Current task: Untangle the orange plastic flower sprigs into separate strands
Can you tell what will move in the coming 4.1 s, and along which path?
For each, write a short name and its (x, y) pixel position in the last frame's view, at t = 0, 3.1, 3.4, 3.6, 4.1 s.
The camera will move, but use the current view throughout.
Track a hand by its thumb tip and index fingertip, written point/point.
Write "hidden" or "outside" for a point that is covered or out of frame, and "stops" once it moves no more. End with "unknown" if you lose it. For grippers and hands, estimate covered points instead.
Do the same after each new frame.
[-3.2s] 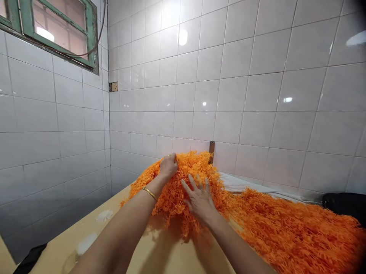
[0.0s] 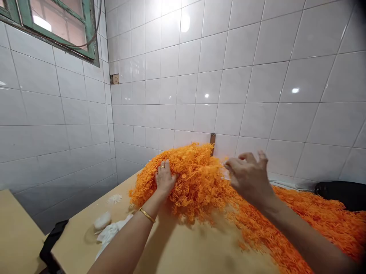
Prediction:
orange plastic flower sprig: (213, 172) outside (234, 273) outside outside
left hand: (176, 173)/(168, 161) (196, 230)/(191, 230) (195, 233)/(188, 209) outside/(231, 251) (259, 263)/(250, 237)
right hand: (232, 167)/(229, 170) outside outside outside outside/(291, 259)

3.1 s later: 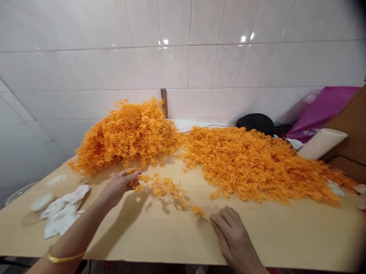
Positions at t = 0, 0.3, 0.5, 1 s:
orange plastic flower sprig: (168, 190) (172, 186) (186, 196) (201, 178)
left hand: (143, 173)/(141, 174) (141, 174)/(135, 161) (175, 194)/(172, 175) (193, 175)/(191, 164)
right hand: (218, 224)/(210, 225) (203, 226)/(194, 210) (206, 214)/(198, 202) (217, 179)/(211, 166)

